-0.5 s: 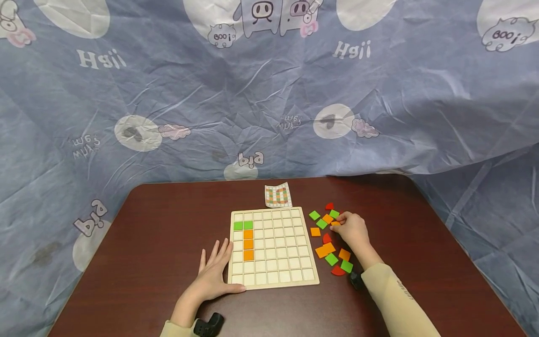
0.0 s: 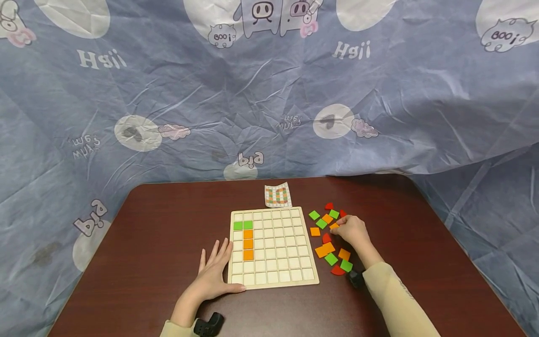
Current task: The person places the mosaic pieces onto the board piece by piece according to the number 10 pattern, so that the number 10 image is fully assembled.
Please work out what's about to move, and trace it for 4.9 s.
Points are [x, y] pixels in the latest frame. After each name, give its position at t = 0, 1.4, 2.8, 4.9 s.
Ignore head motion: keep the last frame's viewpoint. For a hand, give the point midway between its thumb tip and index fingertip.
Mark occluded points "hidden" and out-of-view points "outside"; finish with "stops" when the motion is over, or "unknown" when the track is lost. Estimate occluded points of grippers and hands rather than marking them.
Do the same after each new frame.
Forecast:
orange square tile: [334, 227] [283, 234] [249, 267] [249, 267]
right hand: [341, 230] [291, 234] [254, 265] [347, 252]

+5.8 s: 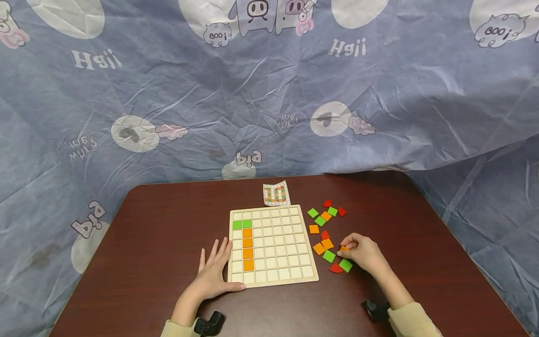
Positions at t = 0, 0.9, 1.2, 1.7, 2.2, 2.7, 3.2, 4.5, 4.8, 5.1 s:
orange square tile: [344, 248] [286, 236] [260, 247] [238, 263] stops
right hand: [347, 252] [292, 235] [265, 244] [243, 260] [241, 264] [242, 266] [245, 256] [335, 248] [334, 255] [334, 258]

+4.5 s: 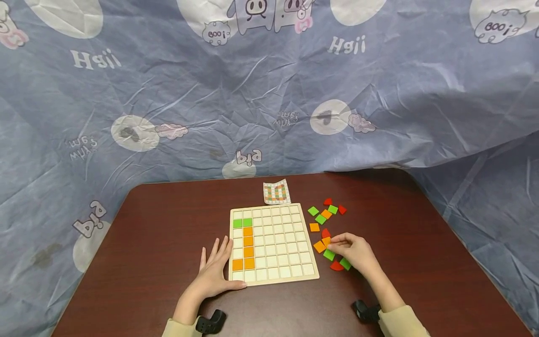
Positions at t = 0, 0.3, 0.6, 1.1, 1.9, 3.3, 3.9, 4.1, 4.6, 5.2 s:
green square tile: [329, 255] [328, 253] [329, 254] [327, 253] [282, 242] [261, 262] stops
right hand: [335, 246] [335, 253] [335, 256] [333, 256] [289, 244] [265, 260] [264, 257] [266, 251] [301, 208] [348, 198]

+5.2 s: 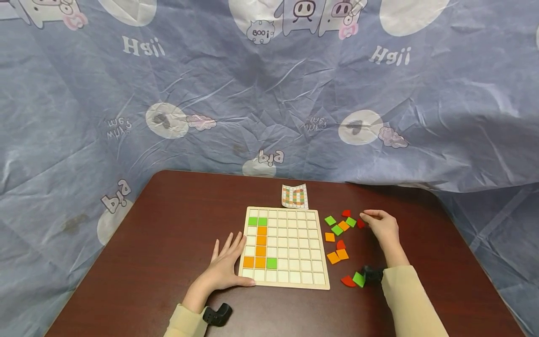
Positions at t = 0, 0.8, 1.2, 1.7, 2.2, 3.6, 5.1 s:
red quarter-circle tile: [360, 224] [361, 222] [362, 222] [358, 215] [313, 211] [282, 223] [283, 223]
right hand: [369, 213] [367, 223] [367, 225] [361, 218] [321, 208] [287, 222] [359, 214]

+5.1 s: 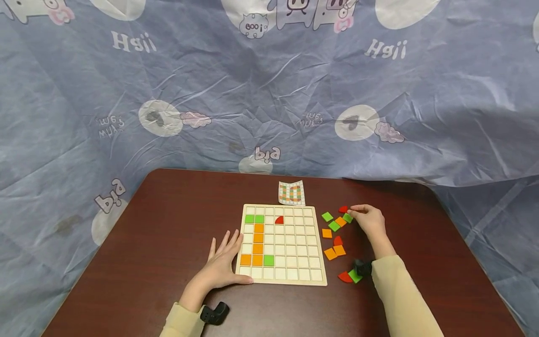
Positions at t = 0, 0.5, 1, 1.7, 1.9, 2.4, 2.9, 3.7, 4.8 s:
green square tile: [348, 217] [347, 217] [347, 217] [336, 208] [322, 204] [295, 210] [289, 218] stops
right hand: [356, 210] [355, 216] [354, 218] [344, 209] [329, 205] [301, 208] [296, 216] [296, 217] [352, 204]

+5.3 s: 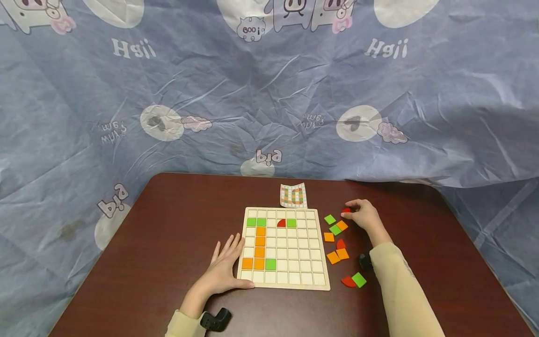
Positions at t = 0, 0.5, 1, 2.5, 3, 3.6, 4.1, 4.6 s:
red quarter-circle tile: [346, 211] [348, 211] [349, 216] [301, 222] stops
right hand: [351, 210] [350, 214] [353, 220] [308, 222] [307, 224] [321, 216] [349, 219] [349, 230]

